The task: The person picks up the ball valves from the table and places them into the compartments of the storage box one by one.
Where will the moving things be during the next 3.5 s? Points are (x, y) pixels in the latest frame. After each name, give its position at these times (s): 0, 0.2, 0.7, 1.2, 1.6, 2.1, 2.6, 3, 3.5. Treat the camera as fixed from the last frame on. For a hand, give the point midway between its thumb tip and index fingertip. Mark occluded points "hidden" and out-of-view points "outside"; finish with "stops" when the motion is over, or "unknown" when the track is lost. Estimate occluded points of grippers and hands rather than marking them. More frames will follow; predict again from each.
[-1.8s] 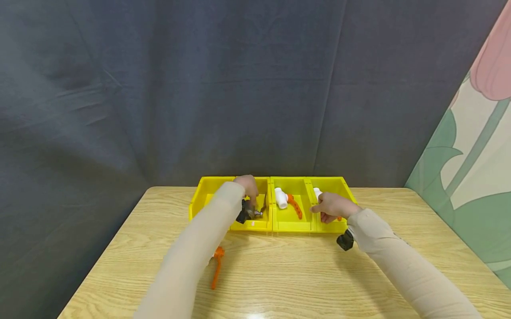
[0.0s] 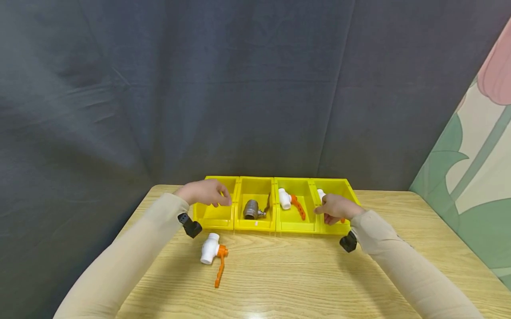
white ball valve with orange handle: (214, 252) (214, 252) (214, 252) (214, 252) (214, 253) (213, 253) (212, 253) (212, 226) (214, 181)
left hand: (236, 205) (234, 216) (226, 240) (225, 248) (225, 252) (225, 254) (225, 252) (224, 224) (224, 181)

